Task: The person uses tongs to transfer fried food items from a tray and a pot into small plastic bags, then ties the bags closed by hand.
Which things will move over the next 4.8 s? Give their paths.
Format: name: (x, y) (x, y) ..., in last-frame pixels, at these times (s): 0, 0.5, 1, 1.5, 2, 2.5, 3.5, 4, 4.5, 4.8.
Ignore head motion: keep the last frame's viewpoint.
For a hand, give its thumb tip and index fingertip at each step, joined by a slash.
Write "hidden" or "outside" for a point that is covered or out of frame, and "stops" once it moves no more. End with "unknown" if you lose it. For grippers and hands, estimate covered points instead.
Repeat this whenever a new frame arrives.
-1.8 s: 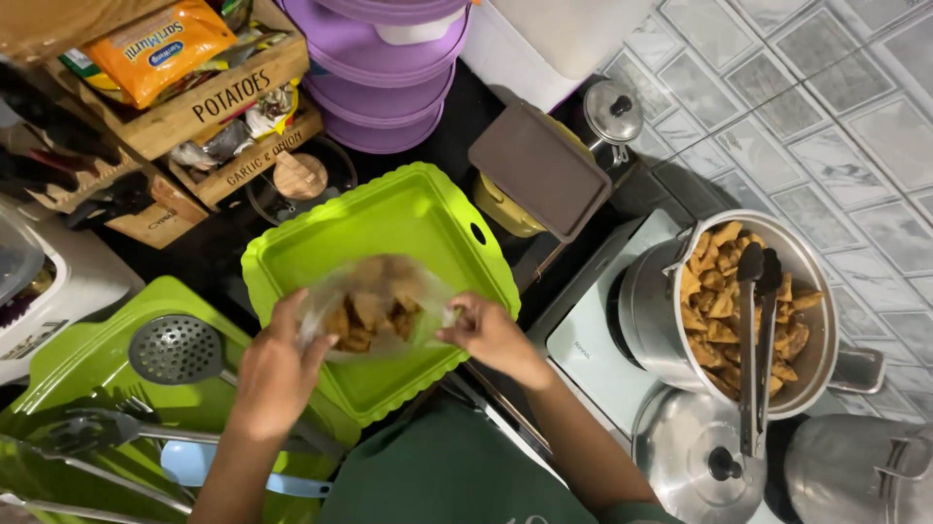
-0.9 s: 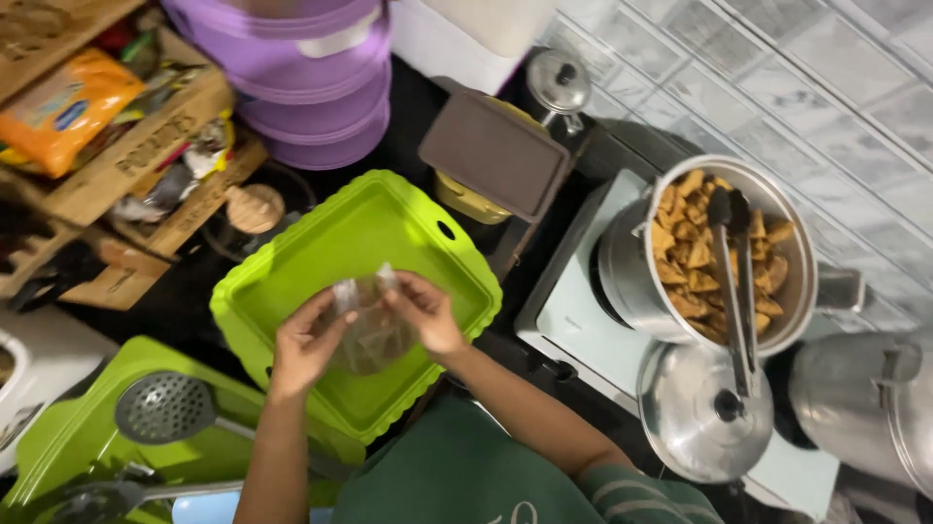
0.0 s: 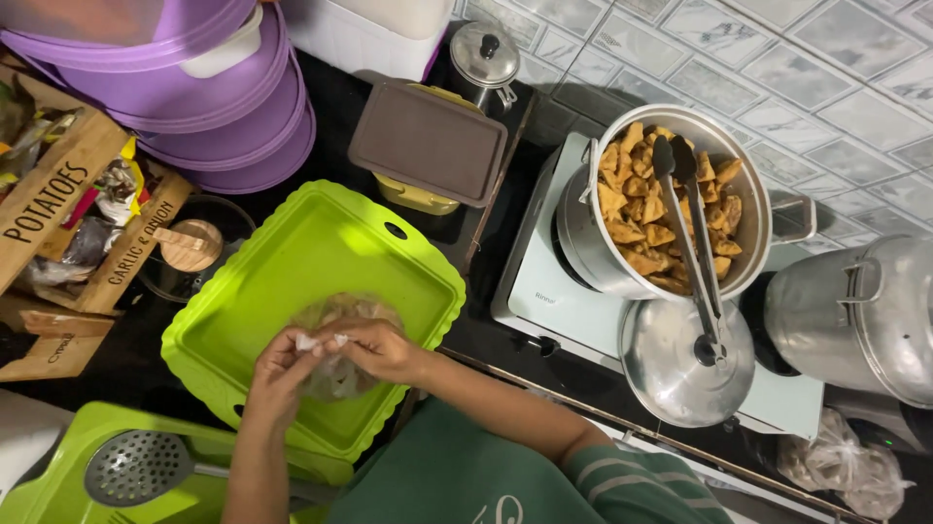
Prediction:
left hand: (317, 351)/(306, 351) (335, 357)/(336, 355) (326, 344)/(323, 339) (322, 346)/(318, 341) (282, 359)/(276, 362) (344, 348)/(337, 332) (333, 337)/(340, 319) (331, 332)/(343, 326) (333, 338)/(328, 334) (331, 331)/(328, 329)
right hand: (326, 341)/(306, 336) (321, 324)/(338, 310) (343, 358)/(339, 351) (336, 338)/(340, 335) (383, 336)/(391, 342) (324, 343)/(317, 325) (338, 320)/(329, 317) (342, 329)/(332, 327) (351, 355)/(349, 344) (332, 345)/(337, 343)

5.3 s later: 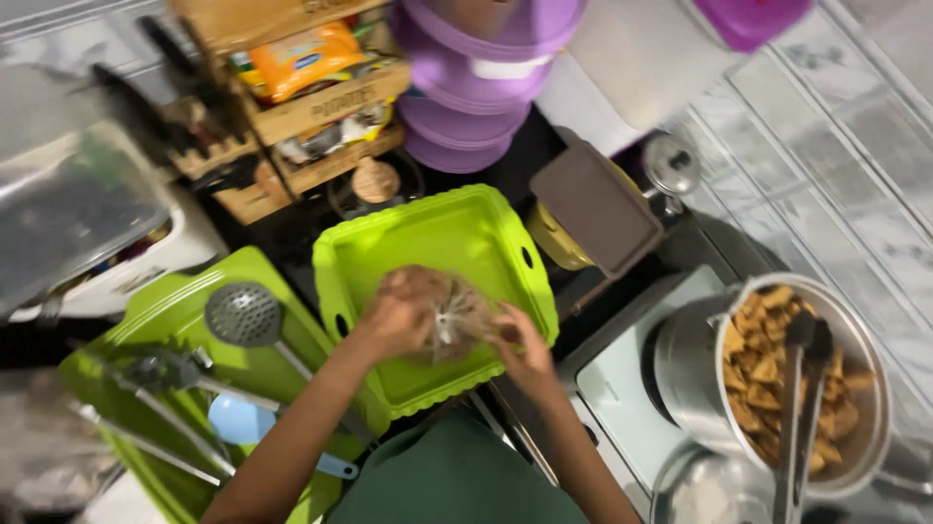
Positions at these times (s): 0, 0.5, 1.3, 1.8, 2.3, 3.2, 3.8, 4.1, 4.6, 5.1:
clear plastic bag filled with fried food: (448, 316) (430, 329) outside outside outside outside outside outside (272, 405) (398, 350)
steel tongs with green-yellow end: (157, 434) (157, 434) (157, 434) (129, 428) (179, 383) (152, 477) (168, 450) stops
metal fork: (199, 361) (199, 361) (199, 361) (199, 361) hidden hidden hidden (209, 389) (321, 289) (418, 268)
left hand: (438, 311)/(444, 296) (416, 328)/(424, 317) outside outside outside outside outside outside (262, 429)/(271, 424) (329, 375)/(350, 361)
right hand: (491, 339)/(502, 302) (505, 361)/(501, 342) (353, 428)/(335, 415) (167, 490)/(182, 409) (213, 422)/(219, 417) (211, 496)/(214, 443) (255, 371)/(258, 385) (240, 373)/(238, 389) (326, 291)/(316, 288) (428, 271)/(426, 265)

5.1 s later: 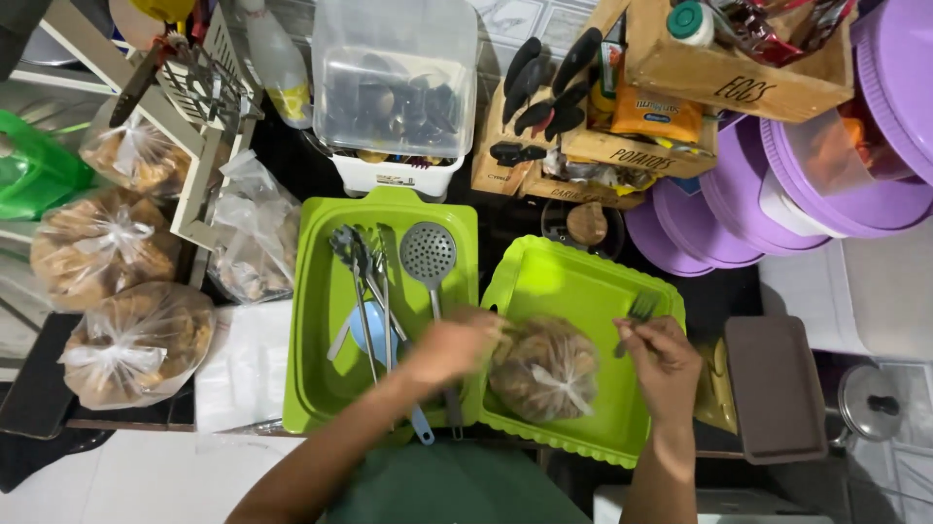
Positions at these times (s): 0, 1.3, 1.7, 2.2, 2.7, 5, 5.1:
metal fork: (631, 325) (512, 295) (485, 221) (454, 162) hidden hidden hidden
metal fork: (341, 336) (341, 326) (341, 317) (342, 304) stops
left hand: (485, 349)/(504, 350) (328, 359)/(329, 362) (339, 240)/(338, 216) (359, 127)/(379, 62) (368, 130)/(403, 120) unknown
right hand: (622, 330)/(628, 325) (506, 302)/(509, 297) (494, 219)/(496, 226) (473, 174)/(467, 159) (444, 167)/(439, 158) outside outside

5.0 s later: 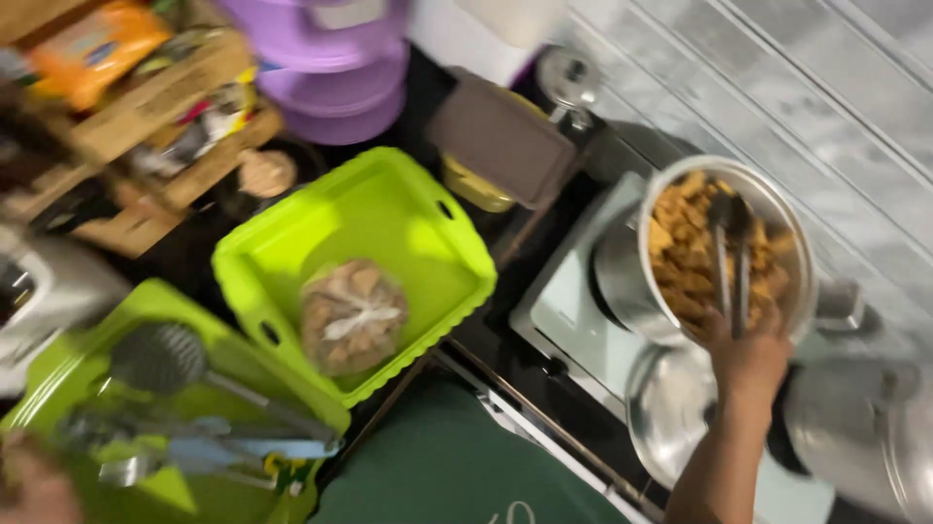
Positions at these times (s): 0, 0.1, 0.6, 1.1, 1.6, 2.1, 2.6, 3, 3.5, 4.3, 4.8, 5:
empty clear plastic bag: hidden hidden hidden outside outside outside outside outside outside (246, 268) (378, 262) (437, 263)
right hand: (712, 310)/(770, 296) (699, 298)/(748, 276) (339, 393)/(340, 392) outside outside outside outside outside (17, 439)/outside (397, 292)/(380, 269) (444, 274)/(443, 253) (480, 265)/(492, 252)

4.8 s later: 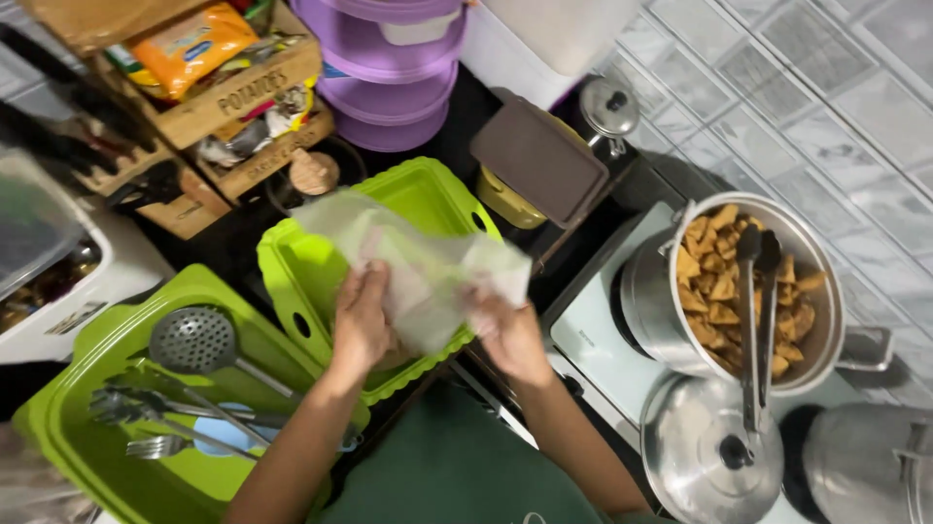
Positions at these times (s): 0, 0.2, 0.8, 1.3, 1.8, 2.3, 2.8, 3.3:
empty clear plastic bag: (415, 269) (472, 275) (508, 338) (565, 343) (600, 382) (583, 394) (580, 414) (581, 395)
steel tongs with black tips: (757, 323) (757, 323) (757, 323) (757, 323) (757, 323) (757, 323) (753, 295) (818, 324)
left hand: (384, 264)/(380, 254) (421, 294)/(410, 274) (482, 318)/(477, 316) (555, 352)/(560, 324) (568, 353)/(575, 342) (564, 360)/(591, 353) (578, 358)/(591, 349) (582, 341)/(596, 331)
right hand: (480, 286)/(480, 266) (516, 281)/(527, 270) (530, 338)/(547, 311) (579, 364)/(612, 329) (586, 427)/(593, 414) (591, 424)/(586, 408) (717, 343)/(775, 331) (804, 382)/(842, 379)

